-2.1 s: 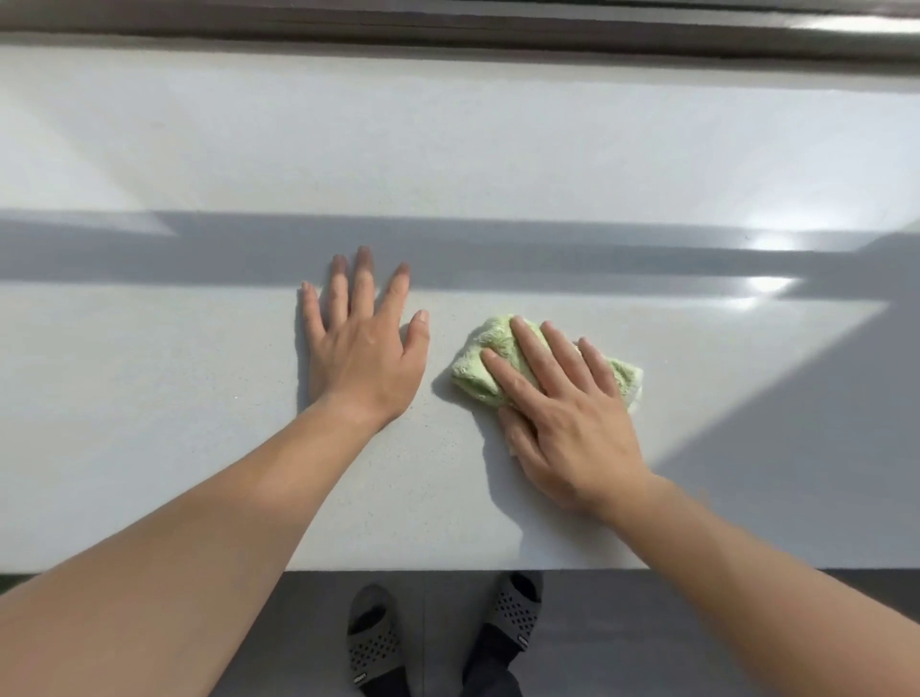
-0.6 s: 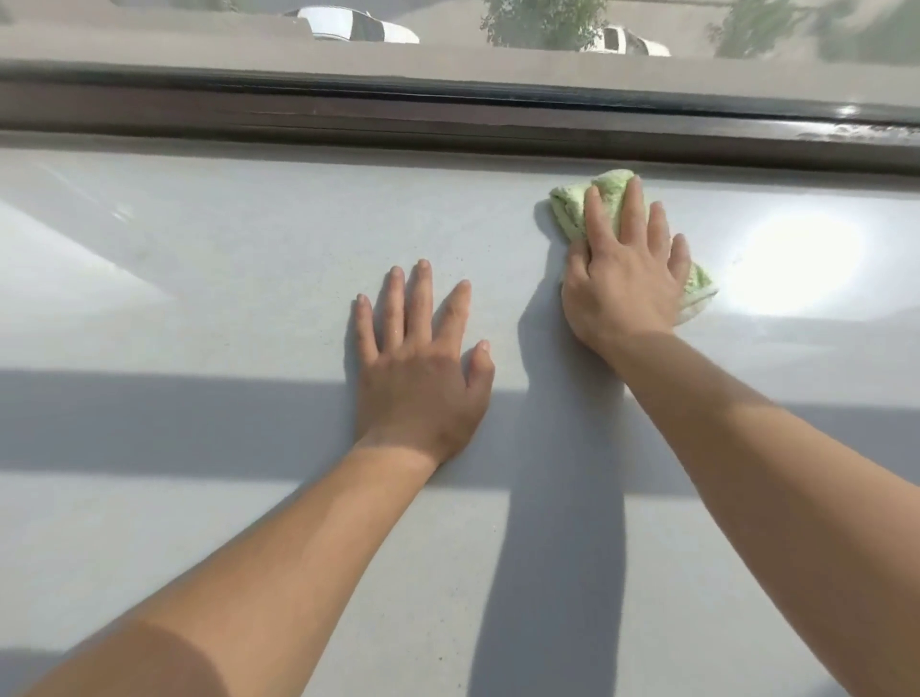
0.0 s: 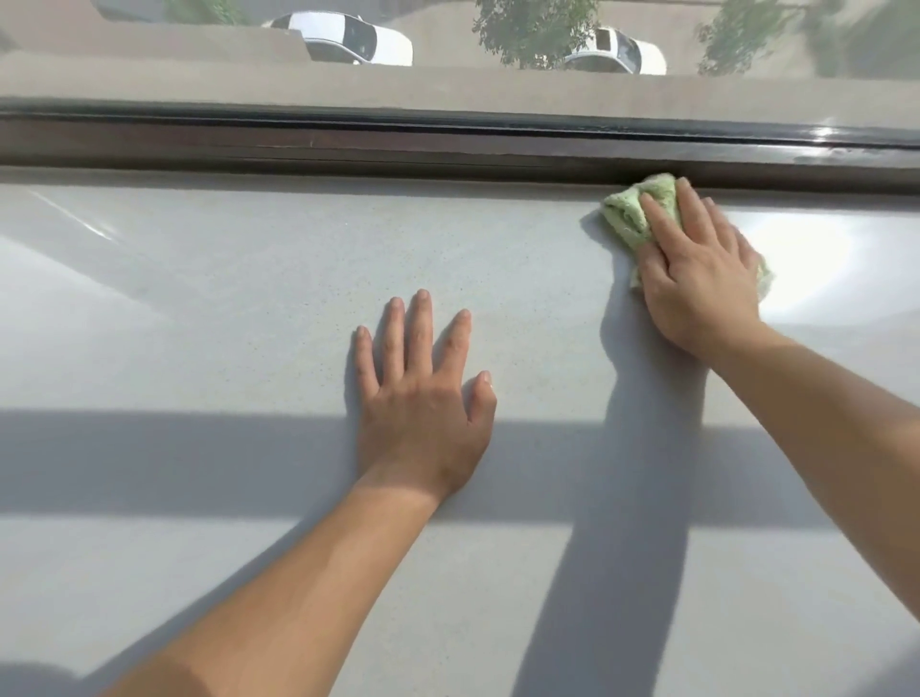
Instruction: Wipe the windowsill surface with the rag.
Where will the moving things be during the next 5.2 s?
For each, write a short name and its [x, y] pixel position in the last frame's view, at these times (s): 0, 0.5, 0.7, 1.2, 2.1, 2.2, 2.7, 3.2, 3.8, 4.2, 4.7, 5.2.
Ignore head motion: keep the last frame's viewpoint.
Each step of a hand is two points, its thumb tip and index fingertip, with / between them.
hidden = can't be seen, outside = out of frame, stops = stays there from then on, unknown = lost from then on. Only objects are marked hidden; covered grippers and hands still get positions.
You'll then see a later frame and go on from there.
light green rag: [673, 234] [671, 288] [669, 314] [743, 338] [751, 464] [702, 546] outside outside [868, 689] [889, 555] [828, 487] [807, 440]
left hand: [475, 372]/[456, 310] [478, 376]/[459, 313] [478, 378]/[461, 319] [568, 538]/[536, 460] [579, 522]/[541, 442] [584, 523]/[540, 443] [587, 691]/[559, 579] [612, 695]/[579, 587] [709, 602]/[680, 522] [728, 593]/[684, 508] [711, 583]/[668, 500] [709, 536]/[667, 477]
right hand: [647, 243]/[645, 197] [638, 297]/[641, 243] [650, 334]/[637, 283] [711, 362]/[702, 307] [715, 488]/[712, 417] [669, 590]/[653, 513] outside/[641, 684] outside outside/[817, 635] [852, 582]/[840, 507] [790, 521]/[777, 453] [790, 480]/[750, 420]

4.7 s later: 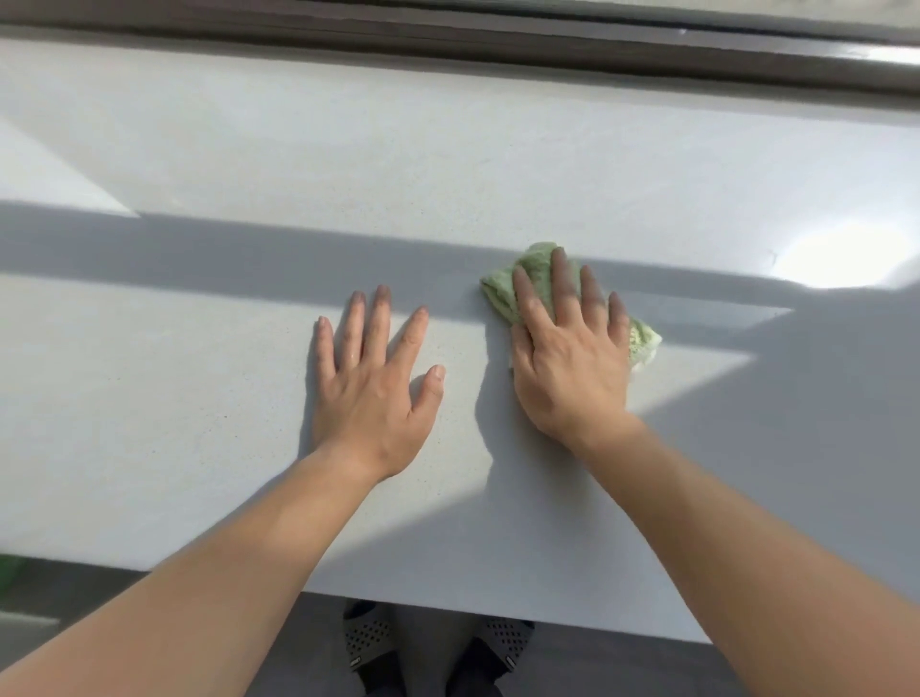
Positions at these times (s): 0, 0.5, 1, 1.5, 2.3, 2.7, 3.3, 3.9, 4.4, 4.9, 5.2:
light green rag: [558, 302] [539, 257] [596, 155] [577, 96] [608, 182] [602, 246] [664, 298] [611, 481] [662, 522] [735, 472] [718, 441]
left hand: [431, 364]/[415, 303] [432, 323]/[422, 286] [453, 204]/[443, 154] [450, 197]/[440, 144] [447, 187]/[436, 135] [448, 202]/[432, 150] [502, 336]/[477, 284] [513, 426]/[495, 363] [559, 432]/[546, 369] [585, 403]/[569, 341] [604, 358]/[594, 314]
right hand: [521, 329]/[523, 275] [518, 288]/[501, 244] [573, 169]/[567, 131] [553, 108]/[550, 69] [592, 203]/[581, 162] [587, 279]/[570, 231] [630, 318]/[641, 267] [580, 519]/[575, 455] [643, 565]/[624, 502] [716, 506]/[699, 443] [685, 476]/[680, 412]

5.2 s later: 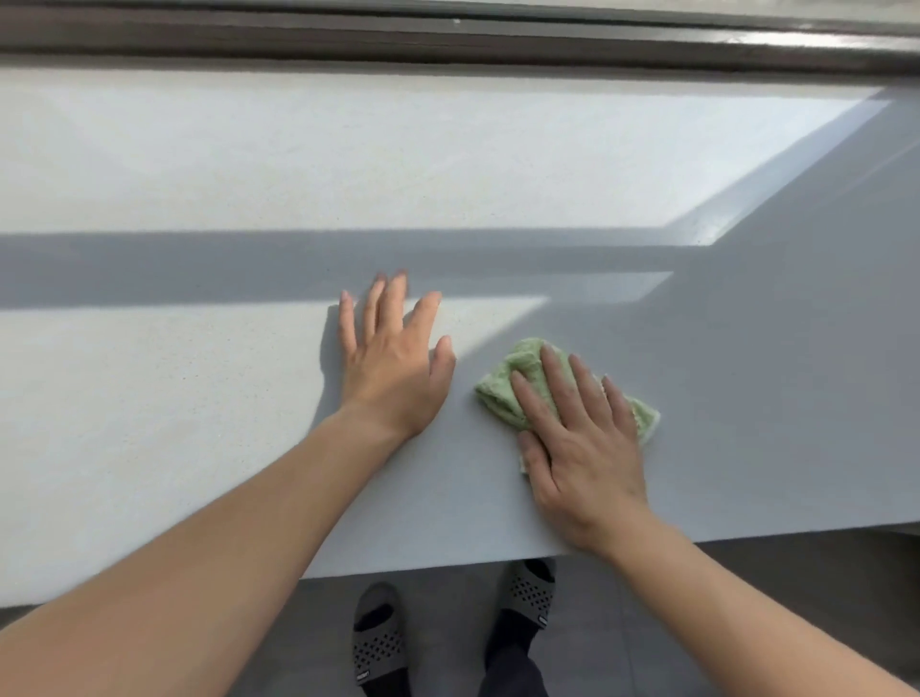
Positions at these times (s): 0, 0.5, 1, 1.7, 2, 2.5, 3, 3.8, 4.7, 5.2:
light green rag: [555, 395] [565, 290] [590, 200] [559, 135] [533, 113] [646, 116] [687, 148] [677, 318] [719, 440] [830, 418]
left hand: [440, 335]/[431, 294] [480, 308]/[452, 256] [483, 310]/[454, 259] [502, 193]/[482, 148] [500, 190]/[479, 148] [500, 179]/[480, 132] [557, 260]/[539, 229] [587, 330]/[564, 298] [599, 366]/[572, 313] [670, 386]/[647, 327]
right hand: [531, 433]/[521, 375] [547, 322]/[526, 281] [574, 221]/[560, 186] [541, 154]/[531, 122] [517, 128]/[502, 105] [633, 132]/[619, 103] [669, 166]/[664, 130] [670, 351]/[644, 307] [706, 478]/[682, 424] [800, 441]/[786, 387]

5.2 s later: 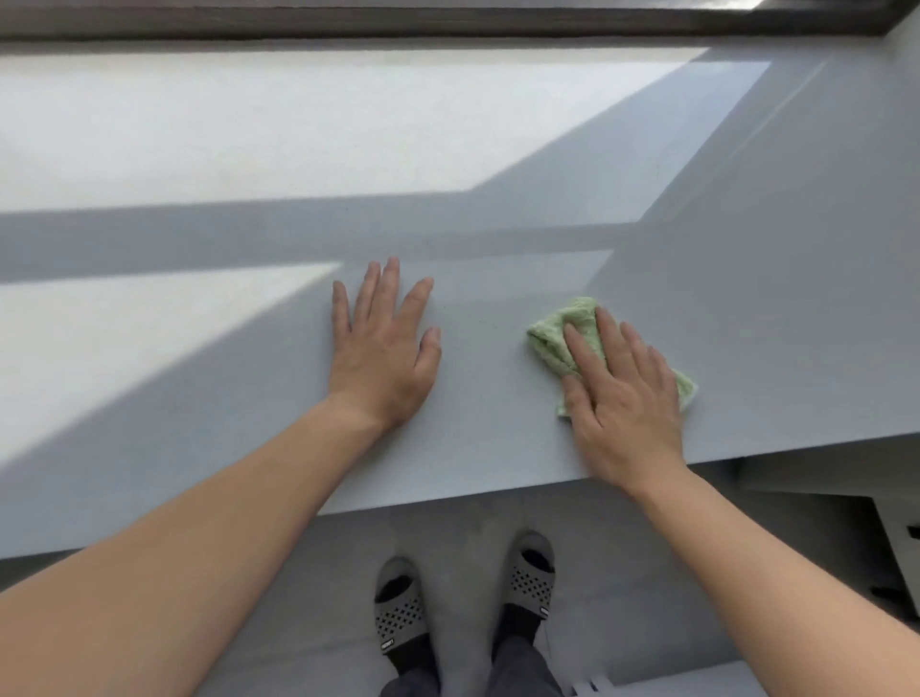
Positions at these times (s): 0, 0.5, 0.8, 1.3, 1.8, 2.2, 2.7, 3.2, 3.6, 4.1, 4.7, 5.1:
light green rag: [599, 356] [624, 293] [593, 252] [586, 179] [560, 141] [566, 88] [508, 67] [591, 77] [590, 113] [614, 144] [628, 206] [648, 232]
left hand: [430, 330]/[421, 275] [464, 279]/[442, 233] [464, 276]/[442, 233] [469, 276]/[447, 235] [461, 190]/[439, 156] [462, 142]/[440, 100] [458, 141]/[434, 99] [466, 137]/[455, 96] [468, 141]/[454, 104] [531, 235]/[499, 196] [535, 229]/[503, 187] [533, 232]/[500, 186]
right hand: [569, 382]/[566, 330] [593, 308]/[596, 262] [573, 277]/[556, 236] [565, 191]/[559, 153] [533, 149]/[528, 115] [541, 90]/[543, 58] [492, 81]/[483, 54] [581, 91]/[569, 67] [580, 130]/[565, 101] [600, 161]/[588, 126] [610, 228]/[596, 188] [626, 258]/[616, 214]

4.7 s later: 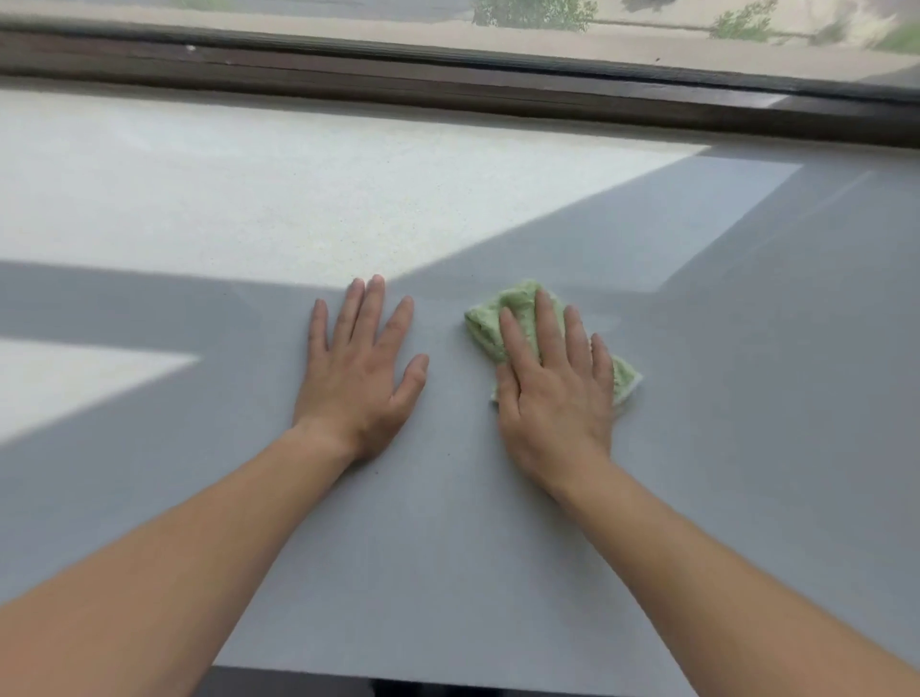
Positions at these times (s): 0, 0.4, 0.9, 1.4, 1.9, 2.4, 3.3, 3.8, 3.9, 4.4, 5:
light green rag: [540, 343] [555, 383] [509, 521] [511, 614] [646, 589] [711, 440] [692, 282] [680, 213] [631, 218] [637, 170] [746, 189]
left hand: [418, 356]/[403, 295] [416, 359]/[401, 292] [409, 483]/[417, 415] [435, 503]/[429, 418] [521, 456]/[511, 390] [536, 452]/[518, 380] [557, 337]/[534, 270] [567, 305]/[537, 256] [563, 298]/[534, 255] [575, 267]/[557, 215] [637, 306]/[612, 261]
right hand: [510, 368]/[510, 313] [520, 409]/[524, 350] [467, 564]/[470, 493] [482, 662]/[471, 585] [617, 632]/[604, 549] [679, 465]/[669, 402] [662, 294]/[658, 248] [646, 214]/[653, 172] [605, 239]/[599, 195] [621, 187]/[609, 151] [720, 195]/[723, 158]

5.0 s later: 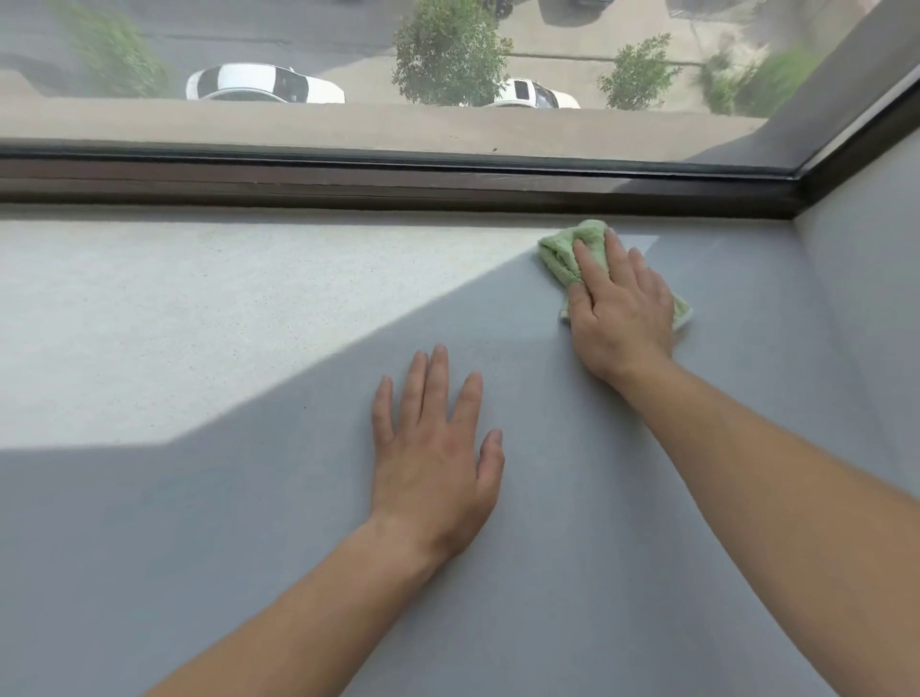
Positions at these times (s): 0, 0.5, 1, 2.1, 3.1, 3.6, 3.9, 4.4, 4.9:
light green rag: [604, 274] [619, 347] [640, 502] outside [752, 497] [718, 425] [711, 319] [629, 264] [775, 266]
left hand: [491, 429]/[469, 369] [504, 441]/[475, 370] [546, 583]/[518, 506] [589, 660]/[562, 565] [621, 553]/[586, 473] [628, 478]/[582, 426] [606, 365]/[580, 307] [601, 362]/[575, 304] [633, 367]/[607, 315]
right hand: [578, 283]/[580, 242] [590, 359]/[594, 307] [610, 541]/[594, 469] outside/[758, 674] [719, 522]/[708, 450] [697, 463]/[667, 402] [678, 326]/[679, 278] [607, 285]/[591, 243] [751, 265]/[764, 229]

